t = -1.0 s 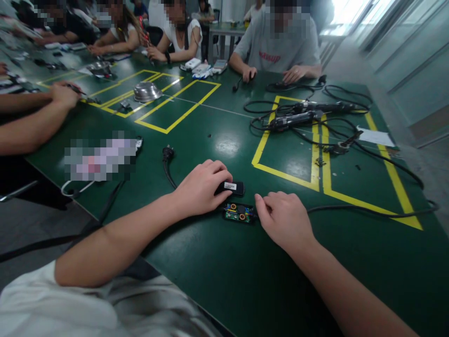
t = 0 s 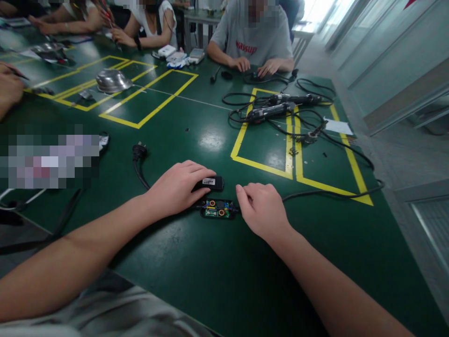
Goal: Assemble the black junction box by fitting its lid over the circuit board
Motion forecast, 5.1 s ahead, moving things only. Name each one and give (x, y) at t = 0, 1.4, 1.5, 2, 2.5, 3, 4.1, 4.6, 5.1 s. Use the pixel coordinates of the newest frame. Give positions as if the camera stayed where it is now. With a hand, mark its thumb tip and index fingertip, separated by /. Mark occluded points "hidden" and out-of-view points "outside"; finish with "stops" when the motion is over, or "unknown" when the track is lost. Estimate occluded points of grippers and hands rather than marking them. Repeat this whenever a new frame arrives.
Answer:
black junction box lid with white label: (208, 183) (211, 184) (211, 184) (213, 184) (217, 185) (220, 206) (214, 184) (221, 191) (229, 208)
left hand: (209, 189)/(216, 177) (209, 195)/(192, 204) (209, 195)/(189, 205) (212, 191)/(206, 190) (215, 195)/(224, 181) (219, 215)/(228, 202) (211, 204)/(199, 206) (219, 198)/(225, 188) (220, 223)/(235, 208)
right hand: (236, 187)/(241, 208) (233, 189)/(239, 208) (233, 190)/(240, 209) (234, 191)/(242, 211) (240, 185)/(241, 206) (238, 185)/(240, 206) (244, 205)/(256, 225) (243, 205)/(252, 224) (250, 192)/(248, 208)

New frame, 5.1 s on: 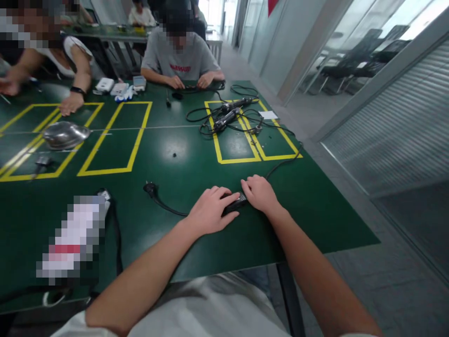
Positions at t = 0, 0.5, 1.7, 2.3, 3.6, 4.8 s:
black junction box lid with white label: (235, 199) (231, 197) (212, 182) (222, 180) (212, 182) (212, 182)
left hand: (235, 212)/(239, 197) (232, 205)/(235, 196) (215, 188)/(208, 194) (220, 187)/(225, 175) (219, 189)/(211, 196) (216, 185)/(208, 191)
right hand: (241, 182)/(243, 194) (238, 176)/(239, 184) (238, 180)/(241, 186) (237, 176)/(239, 184) (238, 177)/(241, 186) (239, 178)/(242, 187)

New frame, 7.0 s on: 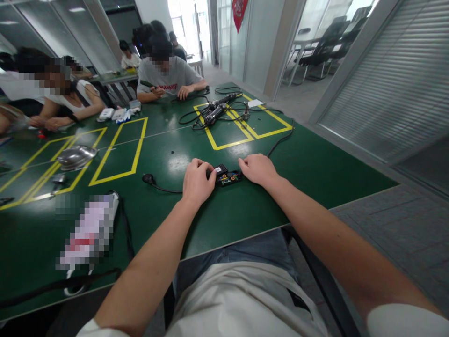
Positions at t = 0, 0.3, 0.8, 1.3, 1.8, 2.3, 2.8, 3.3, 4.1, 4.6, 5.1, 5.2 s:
black junction box lid with white label: (217, 170) (217, 170) (217, 170) (217, 170) (217, 170) (216, 167) (230, 175) (229, 176) (215, 168) stops
left hand: (213, 171)/(213, 173) (214, 171)/(207, 184) (215, 169)/(208, 183) (218, 171)/(208, 185) (216, 173)/(216, 168) (214, 171)/(215, 165) (227, 180)/(230, 174) (227, 182)/(230, 175) (212, 170)/(209, 177) (214, 169)/(209, 183) (212, 175)/(213, 166) (211, 173)/(214, 166)

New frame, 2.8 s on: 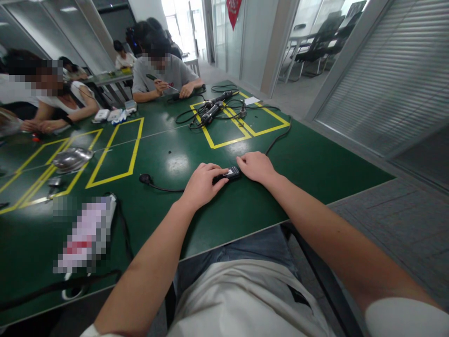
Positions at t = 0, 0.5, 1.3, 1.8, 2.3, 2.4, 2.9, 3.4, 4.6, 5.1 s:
black junction box lid with white label: (228, 173) (227, 175) (213, 166) (214, 166) (213, 167) (213, 167) (230, 175) (223, 167) (218, 167) (218, 167)
left hand: (225, 179)/(229, 172) (225, 181)/(228, 174) (210, 169)/(208, 176) (212, 168)/(207, 183) (210, 174)/(211, 165) (209, 172)/(212, 165) (226, 183)/(231, 175) (219, 172)/(221, 166) (214, 171)/(213, 166) (213, 172)/(213, 167)

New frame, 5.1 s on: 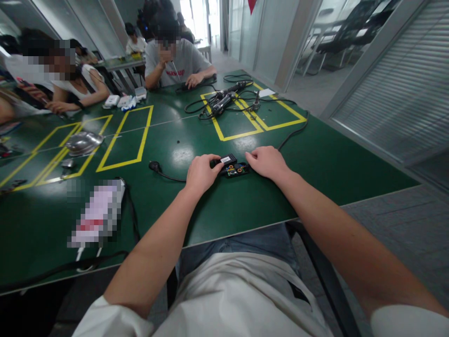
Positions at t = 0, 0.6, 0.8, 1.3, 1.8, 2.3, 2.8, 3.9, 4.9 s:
black junction box lid with white label: (226, 160) (226, 160) (226, 160) (232, 154) (236, 169) (234, 170) (219, 162) (221, 162) (236, 174)
left hand: (220, 164)/(220, 159) (221, 164)/(222, 159) (220, 164)/(222, 159) (224, 162)/(228, 153) (230, 175)/(235, 168) (232, 174)/(233, 170) (213, 167)/(212, 171) (219, 169)/(220, 161) (233, 183)/(238, 173)
right hand: (245, 155)/(251, 166) (245, 155)/(251, 166) (245, 155)/(251, 166) (245, 154)/(250, 165) (248, 152)/(249, 165) (245, 155)/(247, 170) (245, 163)/(252, 177) (250, 159)/(255, 171) (246, 162)/(254, 174)

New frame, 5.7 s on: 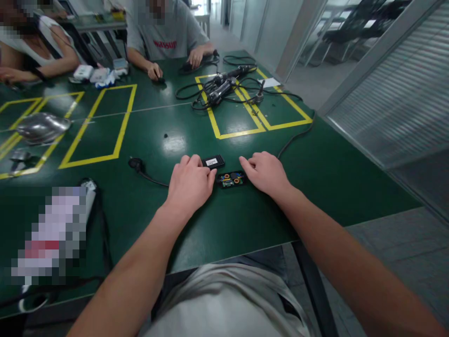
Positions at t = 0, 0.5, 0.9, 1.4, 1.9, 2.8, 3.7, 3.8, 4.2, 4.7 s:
black junction box lid with white label: (212, 162) (212, 162) (212, 163) (233, 175) (213, 162) (215, 162) (214, 161) (213, 161) (233, 174) (230, 171)
left hand: (214, 170)/(207, 181) (214, 167)/(204, 179) (210, 166)/(211, 157) (228, 181)/(235, 171) (209, 167)/(210, 154) (217, 167)/(209, 180) (214, 165)/(214, 158) (213, 164)/(213, 157) (232, 182)/(237, 174) (228, 178)/(232, 168)
right hand: (238, 159)/(249, 176) (234, 160)/(250, 174) (240, 153)/(250, 171) (241, 154)/(244, 168) (238, 160)/(250, 174) (240, 158)/(248, 173) (239, 158)/(244, 171) (240, 156)/(245, 171) (247, 150)/(246, 166) (245, 154)/(245, 169)

